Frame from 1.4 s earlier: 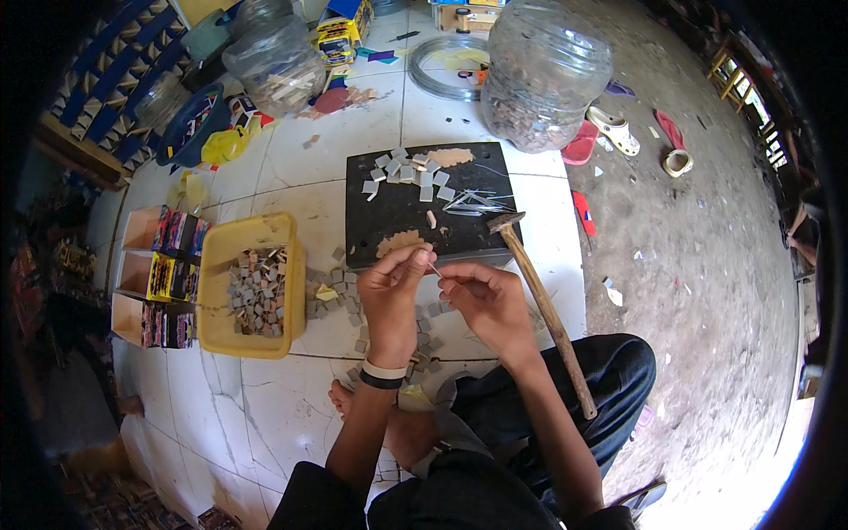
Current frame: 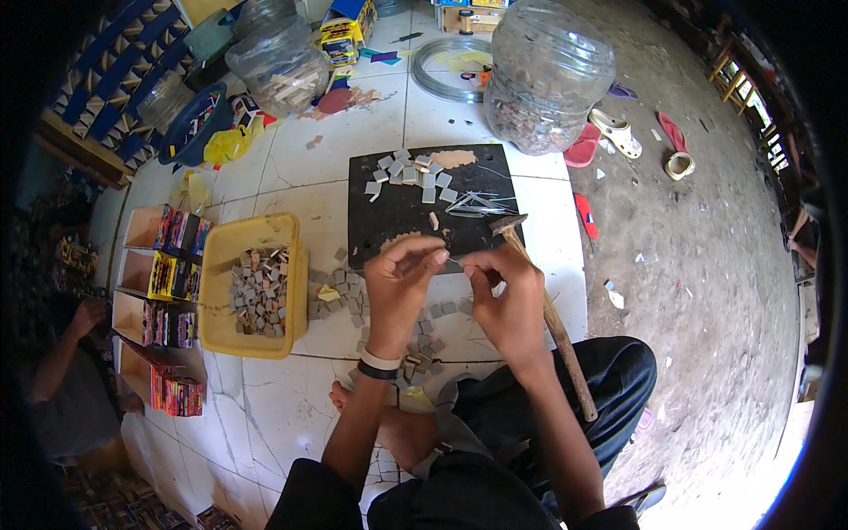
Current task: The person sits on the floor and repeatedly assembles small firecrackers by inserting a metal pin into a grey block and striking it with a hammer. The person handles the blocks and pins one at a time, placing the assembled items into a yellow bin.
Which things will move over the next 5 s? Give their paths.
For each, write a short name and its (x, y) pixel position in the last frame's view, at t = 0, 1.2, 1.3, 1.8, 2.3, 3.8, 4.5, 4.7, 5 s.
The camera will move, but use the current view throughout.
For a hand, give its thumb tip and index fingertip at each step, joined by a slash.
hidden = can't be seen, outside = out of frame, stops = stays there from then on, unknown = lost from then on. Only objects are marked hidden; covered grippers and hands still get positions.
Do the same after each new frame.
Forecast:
wooden-handled hammer: (547, 307) (547, 307) (547, 307) (547, 307) (547, 307) (492, 241) (500, 239) (498, 257) (503, 260)
thin metal pin: (454, 260) (427, 205) (427, 205) (429, 211) (429, 211) (436, 212) stops
left hand: (443, 253)/(442, 246) (423, 205)/(422, 195) (424, 206)/(422, 196) (425, 207)/(422, 203) (426, 205)/(423, 202) (431, 210)/(430, 204) stops
right hand: (473, 271)/(465, 263) (433, 228)/(433, 218) (433, 228)/(434, 218) (434, 226)/(435, 215) (435, 227)/(433, 217) (523, 301)/(506, 243) (522, 302)/(508, 247) stops

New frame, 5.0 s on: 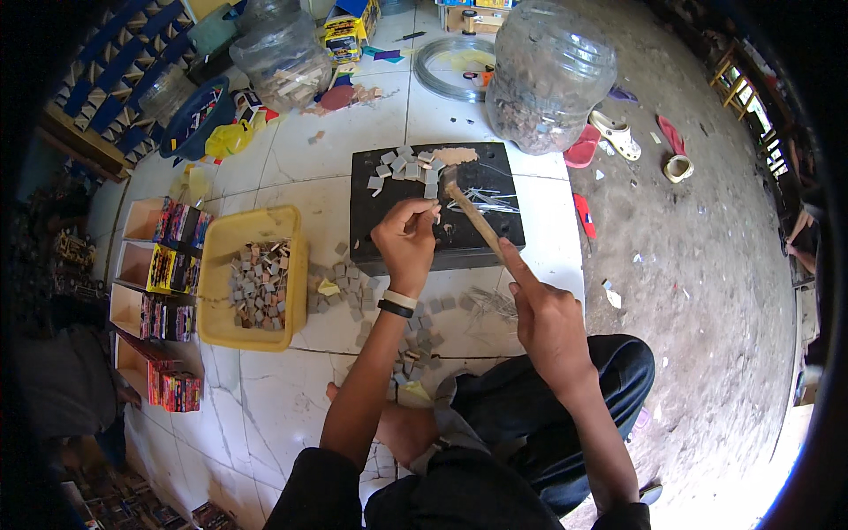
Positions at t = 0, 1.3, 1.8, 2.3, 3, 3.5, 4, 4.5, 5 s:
wooden-handled hammer: (504, 256) (526, 308) stops
small grey block: hidden (369, 187) (445, 219) stops
thin metal pin: hidden (462, 200) (451, 209) (444, 207) (441, 208) (440, 207) hidden hidden hidden
left hand: (433, 208)/(433, 200) (375, 191)/(372, 163) (443, 225)/(443, 205) (443, 224)/(441, 204) (442, 224)/(439, 204) (442, 224)/(439, 204) (433, 220)/(433, 206) (439, 224)/(439, 211) (401, 215)/(398, 185)
right hand: (518, 292)/(507, 248) (483, 201)/(482, 198) (459, 213)/(453, 192) (451, 206)/(446, 201) (448, 204)/(443, 203) (448, 209)/(443, 204) (445, 211)/(438, 206) (451, 214)/(444, 207) (434, 240)/(440, 222)

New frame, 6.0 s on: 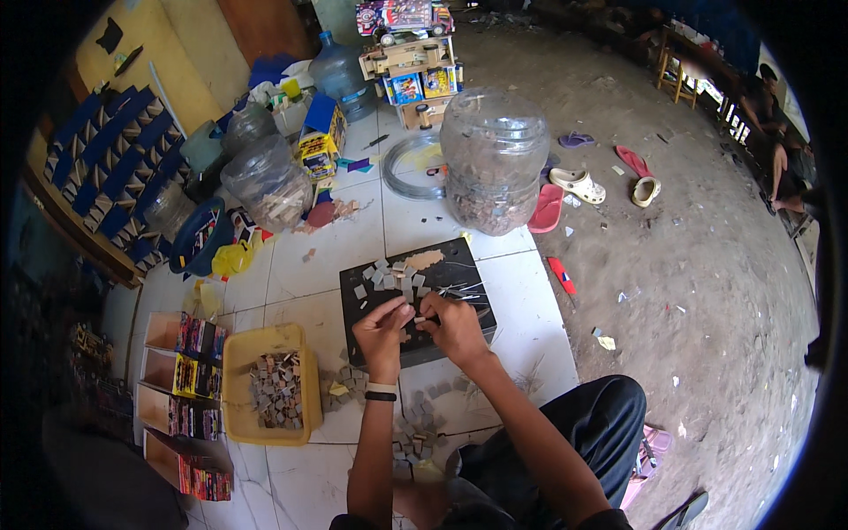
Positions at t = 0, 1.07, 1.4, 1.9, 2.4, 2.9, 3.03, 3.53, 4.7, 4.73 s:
wooden-handled hammer: hidden hidden (493, 376) (450, 332) (452, 331) (441, 323) (450, 329) (452, 327) hidden hidden
left hand: (406, 306)/(401, 298) (416, 306)/(415, 301) (419, 306)/(418, 301) (419, 305)/(419, 300) (420, 307)/(419, 300) (420, 309)/(390, 281) (419, 309)/(392, 282) (405, 312)/(394, 293) (420, 323)/(412, 310) (420, 321)/(411, 306)
right hand: (420, 323)/(426, 309) (424, 322)/(427, 304) (492, 378)/(501, 361) (493, 360)/(468, 314) (495, 356)/(473, 312) (492, 351)/(461, 307) (499, 350)/(467, 308) (507, 350)/(479, 310) (449, 298)/(447, 295) (449, 294)/(447, 292)

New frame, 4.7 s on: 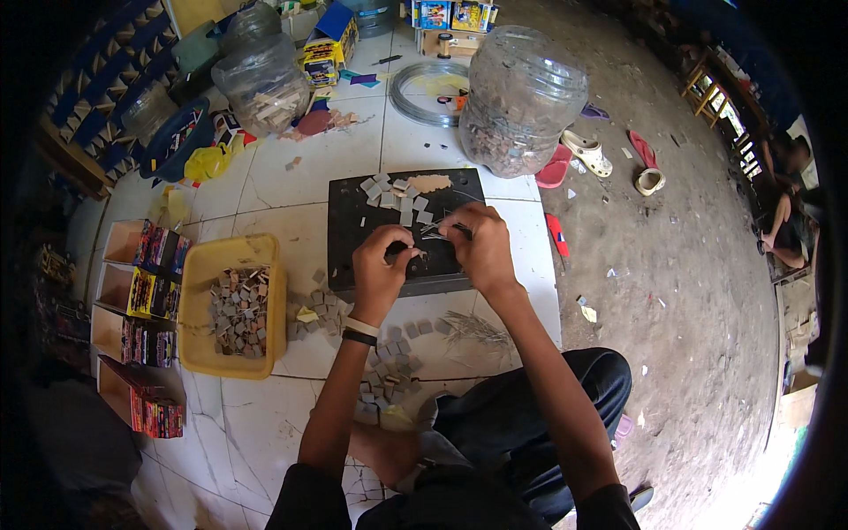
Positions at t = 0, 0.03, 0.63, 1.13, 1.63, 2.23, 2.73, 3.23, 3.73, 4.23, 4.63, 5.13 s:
wooden-handled hammer: hidden hidden hidden hidden hidden hidden (471, 262) (468, 256) (470, 240) (473, 253) (475, 257) (516, 308)
thin metal pin: (436, 228) (436, 222) (413, 221) (411, 228) (409, 228) (411, 235) (413, 233) (414, 235) (413, 235) (414, 235) (413, 235) hidden
left hand: (412, 247)/(407, 231) (413, 245)/(407, 227) (415, 247)/(404, 224) (411, 247)/(404, 227) (411, 242)/(404, 221) (409, 233)/(409, 231) (411, 231)/(411, 227) (412, 231)/(412, 227) (410, 234)/(412, 229) (410, 233)/(412, 229) (410, 233)/(411, 230) (249, 265)/(237, 256)
right hand: (450, 225)/(449, 222) (451, 221)/(450, 218) (417, 225)/(411, 216) (416, 222)/(410, 219) (414, 228)/(406, 222) (463, 236)/(474, 216) (486, 290)/(476, 243) (485, 286)/(461, 228) (490, 278)/(461, 224) (488, 272)/(461, 222) (485, 275)/(458, 223) (510, 318)/(510, 278)

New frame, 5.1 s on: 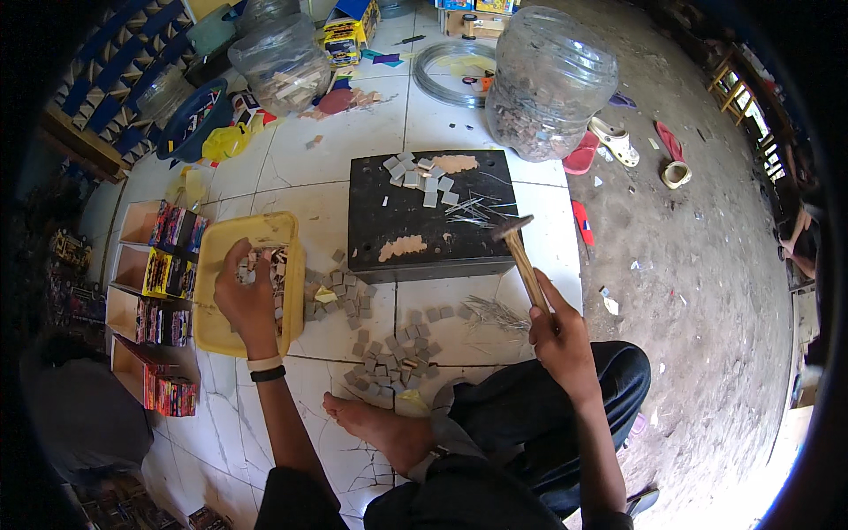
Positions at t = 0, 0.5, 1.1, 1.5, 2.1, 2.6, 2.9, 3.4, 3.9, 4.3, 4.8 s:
wooden-handled hammer: (539, 302) (526, 329) (526, 329) (526, 329) (526, 329) (526, 329) (526, 329) (526, 329) (527, 329) (511, 249) (534, 303)
small grey block: hidden (418, 204) (444, 220) (443, 221) (443, 221) (443, 221) (443, 221) (435, 218) stops
thin metal pin: hidden hidden (457, 211) (457, 210) (452, 213) (448, 214) (447, 213) (435, 207) (443, 214) stops
left hand: (266, 249)/(254, 239) (430, 203)/(407, 170) (442, 229)/(444, 210) (441, 229)/(443, 211) (442, 230)/(443, 212) (441, 231)/(443, 213) (442, 230)/(443, 212) (441, 219)/(436, 196) (443, 217)/(431, 202) (442, 218)/(432, 204) (445, 214)/(439, 203)
right hand: (533, 311)/(535, 270) (525, 283)/(529, 252) (481, 216)/(474, 211) (473, 217)/(470, 207) (477, 212)/(464, 204) (475, 215)/(459, 204) (470, 216)/(458, 207) (455, 220)/(451, 215) (512, 290)/(520, 277) (508, 266)/(501, 210) (520, 296)/(524, 262)

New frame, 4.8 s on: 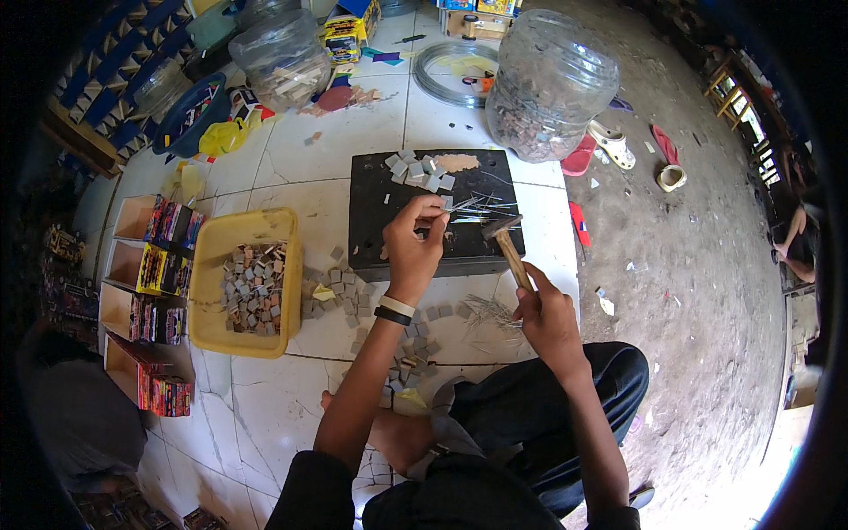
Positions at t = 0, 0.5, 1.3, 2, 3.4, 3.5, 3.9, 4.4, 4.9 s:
wooden-handled hammer: (534, 302) (524, 303) (524, 303) (524, 303) (524, 303) (524, 303) (520, 261) (507, 268) (512, 254)
thin metal pin: (445, 212) (447, 222) (429, 204) (434, 208) (442, 215) stops
left hand: (446, 213)/(441, 202) (447, 217)/(443, 208) (426, 203)/(425, 180) (431, 205)/(428, 195) (438, 211)/(439, 205) (438, 211)/(440, 206) (437, 212)/(438, 209) (437, 214)/(439, 209) (435, 216)/(419, 174)
right hand: (520, 296)/(523, 262) (450, 235)/(450, 223) (440, 229)/(439, 219) (440, 229)/(441, 220) (479, 242)/(481, 228) (516, 269)/(528, 253) (538, 325)/(539, 278) (537, 315)/(526, 261) (537, 313)/(526, 256)

